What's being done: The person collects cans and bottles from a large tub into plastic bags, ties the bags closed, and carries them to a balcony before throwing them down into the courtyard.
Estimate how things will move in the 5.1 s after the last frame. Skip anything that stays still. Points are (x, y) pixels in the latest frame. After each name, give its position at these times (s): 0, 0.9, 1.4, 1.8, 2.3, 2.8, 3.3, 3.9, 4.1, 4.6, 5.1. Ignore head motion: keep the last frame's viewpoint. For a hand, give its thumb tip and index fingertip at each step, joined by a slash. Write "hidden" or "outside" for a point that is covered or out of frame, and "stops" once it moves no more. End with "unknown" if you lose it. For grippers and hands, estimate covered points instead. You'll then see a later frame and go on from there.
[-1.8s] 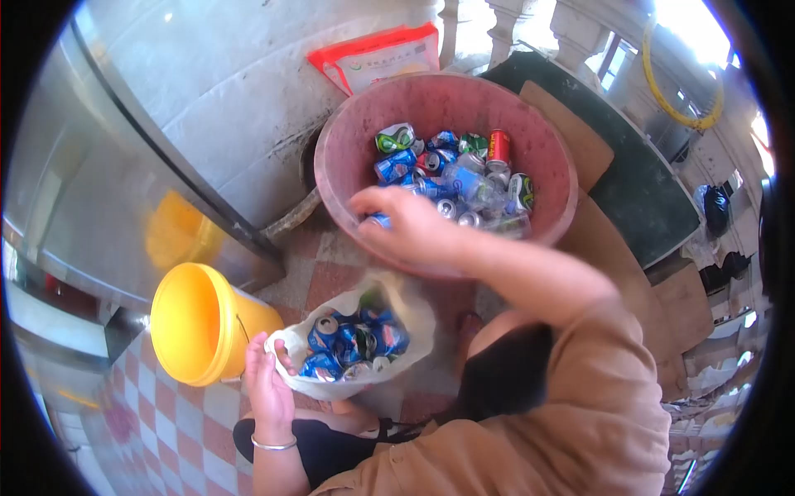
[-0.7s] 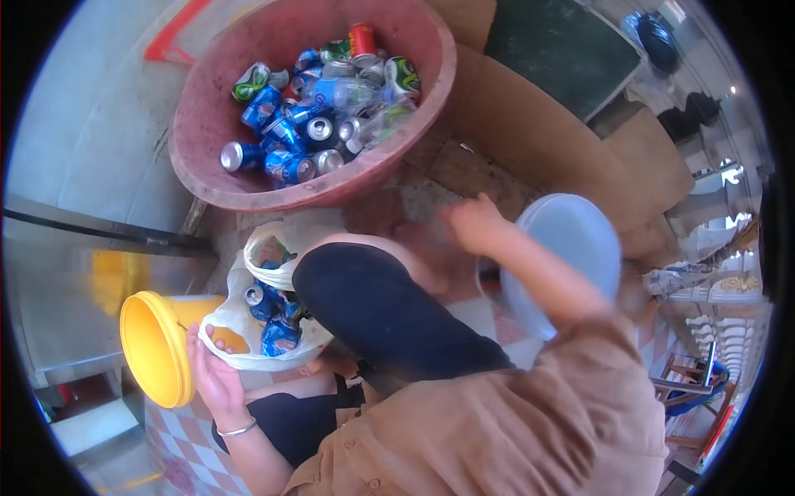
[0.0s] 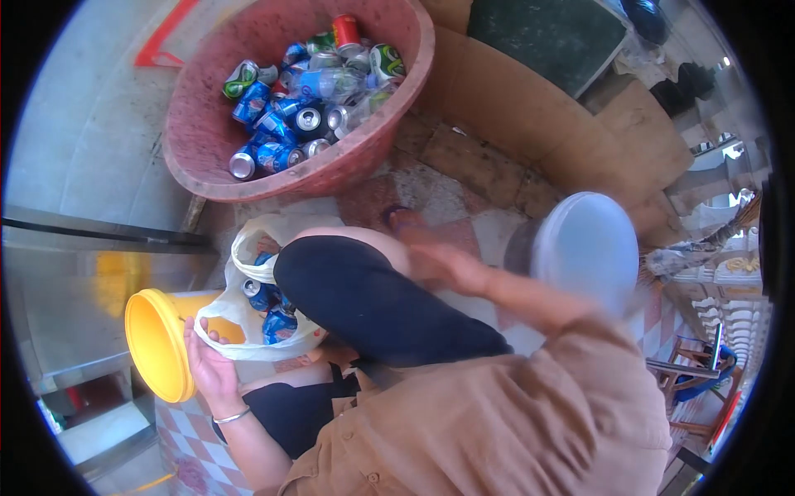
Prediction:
white plastic bag: (258, 298) (258, 298) (241, 307) (232, 298) (222, 272) (208, 298) (227, 319) (187, 347) (237, 332) (228, 322) (226, 299)
blue drink can: (278, 157) (278, 157) (278, 157) (278, 157) (273, 159) (210, 122) (282, 301) hidden hidden hidden hidden
left hand: (191, 334)/(191, 318) (194, 334)/(194, 319) (187, 339)/(185, 325) (182, 335)/(179, 320) (181, 314)/(178, 299) (180, 338)/(172, 320) (179, 347)/(173, 330) (155, 377)/(140, 366) (202, 357)/(190, 341) (205, 351)/(194, 335) (204, 344)/(190, 328)
right hand: (438, 271)/(417, 253) (399, 255)/(398, 246) (397, 228)/(391, 228) (412, 224)/(396, 209) (258, 159)/(276, 144) (202, 139)/(209, 131) (260, 295)/(244, 269) (227, 249)/(208, 249) (273, 258)/(261, 265) (258, 248)/(245, 258) (265, 143)/(283, 132)

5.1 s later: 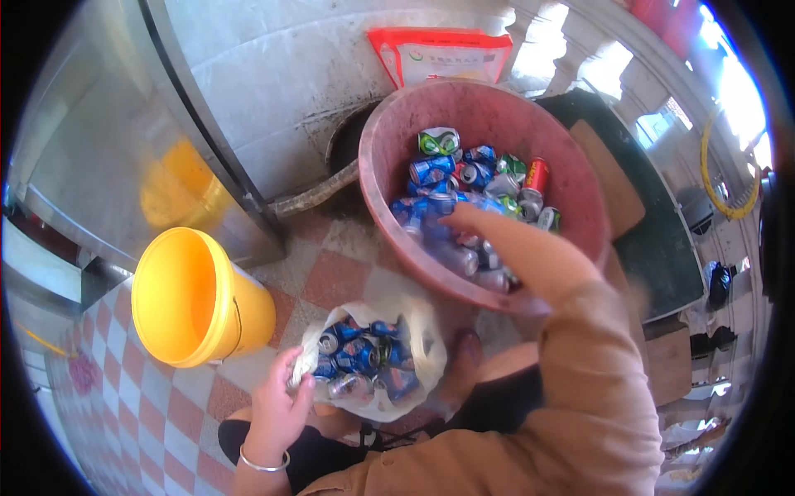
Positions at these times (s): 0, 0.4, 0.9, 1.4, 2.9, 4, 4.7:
white plastic bag: (370, 357) (367, 354) (371, 396) (381, 365) (364, 388) (375, 339) (355, 380)
blue drink can: (410, 213) (410, 213) (357, 348) hidden hidden hidden hidden
blue drink can: hidden hidden hidden (418, 225) (367, 358) hidden hidden
left hand: (308, 380)/(297, 353) (296, 384)/(284, 355) (289, 381)/(279, 347) (304, 382)/(291, 346) (278, 381)/(268, 348) (286, 367)/(277, 331) (285, 385)/(277, 348)
right hand: (436, 221)/(450, 222) (430, 207)/(438, 202) (373, 369)/(363, 334) (439, 215)/(435, 203) (379, 373)/(367, 347) (466, 206)/(461, 196) (446, 280)/(442, 233)

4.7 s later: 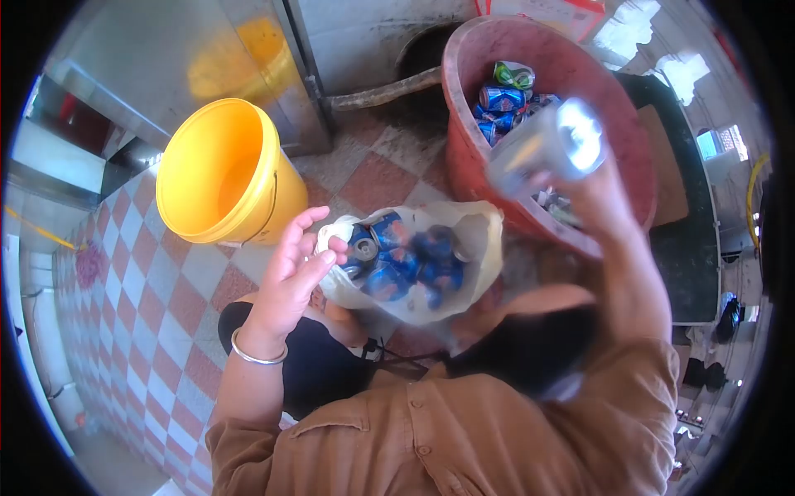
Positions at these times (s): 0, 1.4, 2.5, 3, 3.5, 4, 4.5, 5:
white plastic bag: (410, 263) (442, 252) (410, 285) (411, 269) (440, 228) (426, 234) (403, 285) (424, 254)
silver drink can: (547, 149) (414, 275) (390, 291) (404, 281) (421, 254) (407, 257) (375, 297) (393, 279)
blue drink can: (476, 142) (476, 142) (476, 142) (476, 142) (476, 142) (488, 113) (395, 218) (395, 240)
left hand: (330, 253)/(328, 211) (341, 250)/(344, 214) (334, 250)/(330, 211) (334, 261)/(333, 218) (351, 241)/(347, 201) (337, 252)/(334, 206) (319, 259)/(317, 219) (335, 270)/(331, 223)
right hand: (538, 170)/(537, 128) (553, 160)/(544, 143) (472, 242)/(470, 209) (448, 272)/(430, 226) (493, 131)/(500, 137) (492, 112)/(489, 109) (415, 233)/(414, 204) (490, 142)/(482, 101)

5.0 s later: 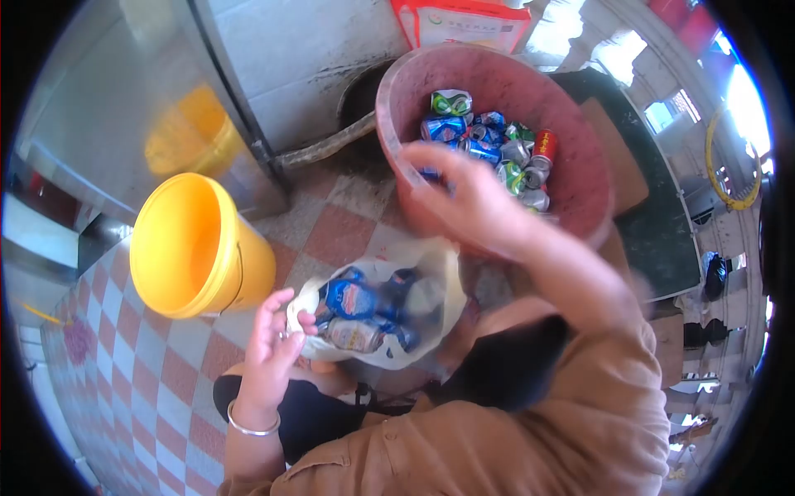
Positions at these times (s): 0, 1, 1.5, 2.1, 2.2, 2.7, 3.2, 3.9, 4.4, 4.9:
white plastic bag: (379, 308) (363, 315) (360, 353) (375, 322) (370, 326) (352, 323) (338, 298) (336, 358) (343, 353) (352, 338)
silver drink can: (355, 335) (345, 340) (342, 366) hidden hidden hidden hidden hidden hidden hidden
blue drink can: (352, 299) (341, 301) (337, 335) hidden hidden hidden hidden hidden hidden hidden
blue drink can: (481, 151) (472, 106) (363, 293) (377, 316) (389, 329) hidden hidden hidden hidden hidden
blue drink can: (443, 128) (443, 128) (443, 128) (443, 128) (443, 128) (443, 128) (431, 131) (392, 215) (303, 315) (311, 316)
left hand: (301, 336)/(290, 293) (267, 350)/(255, 319) (266, 336)/(265, 316) (320, 338)/(323, 340) (274, 323)/(276, 327) (283, 329)/(287, 314) (258, 314)/(267, 302) (262, 342)/(271, 324) (261, 344)/(272, 329) (267, 340)/(276, 322)
right hand: (419, 194)/(406, 155) (466, 113)/(470, 98) (354, 300)/(347, 264) (434, 329)/(427, 311) (431, 328)/(426, 309) (439, 185)/(422, 165) (444, 129)/(433, 117) (384, 223)/(368, 186) (342, 349)/(319, 315) (377, 331)/(350, 311)

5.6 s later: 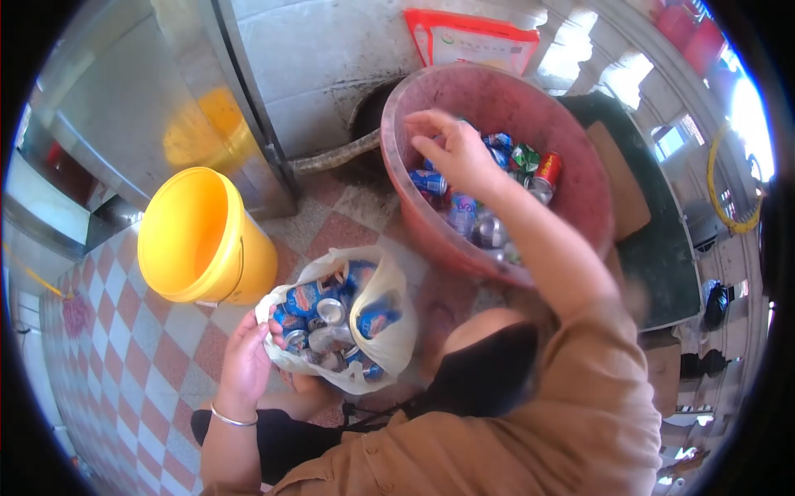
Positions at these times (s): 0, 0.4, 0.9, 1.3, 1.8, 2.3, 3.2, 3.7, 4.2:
white plastic bag: (338, 320) (343, 293) (350, 293) (318, 341) (307, 360) (347, 330) (348, 294) (355, 293) (366, 326)
red drink can: (548, 170) (522, 171) (479, 173) (423, 179) (310, 323) (299, 361) (308, 329) (313, 327) (323, 362)
blue drink can: (306, 298) (312, 270) (315, 273) (278, 322) hidden hidden hidden hidden hidden
blue drink can: (427, 182) (427, 182) (427, 182) (427, 182) (427, 182) (427, 182) (417, 178) (419, 184) (393, 176)
left hand: (264, 324)/(274, 309) (260, 315)/(271, 302) (282, 314)/(292, 299) (250, 331)/(260, 315) (241, 336)/(253, 320) (250, 335)/(261, 316) (269, 308)/(277, 295) (278, 309)/(288, 296) (265, 327)/(277, 311)
right hand: (420, 141)/(413, 123) (534, 150)/(551, 151) (488, 193)/(485, 175) (475, 200)/(406, 145) (312, 342)/(305, 319) (310, 329)/(292, 303) (429, 182)/(422, 172) (424, 196)/(437, 182) (404, 174)/(373, 165)

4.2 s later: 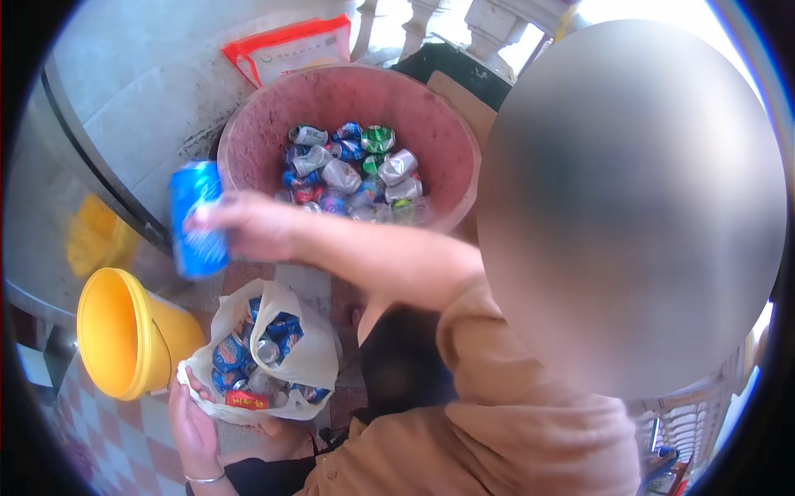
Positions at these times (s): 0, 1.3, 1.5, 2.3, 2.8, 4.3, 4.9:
white plastic bag: (263, 353) (244, 375) (236, 366) (230, 330) (231, 347) (222, 393) (235, 349)
red drink can: (246, 399) (215, 419) (224, 412) (213, 367) (213, 389) (205, 420) (222, 386)
blue drink can: (199, 219) (206, 392) (207, 381) (199, 332) (195, 351) (187, 392) (203, 351)
left hand: (182, 386)/(188, 369) (173, 405)/(179, 392) (182, 397)/(183, 384) (175, 367)/(179, 352) (176, 375)/(180, 359) (164, 401)/(168, 386) (171, 375)/(170, 360)
right hand: (199, 216)/(188, 217) (220, 242)/(212, 235) (256, 163)/(248, 153) (330, 210)/(314, 200) (364, 229)/(356, 213) (229, 375)/(207, 357) (376, 169)/(369, 162)

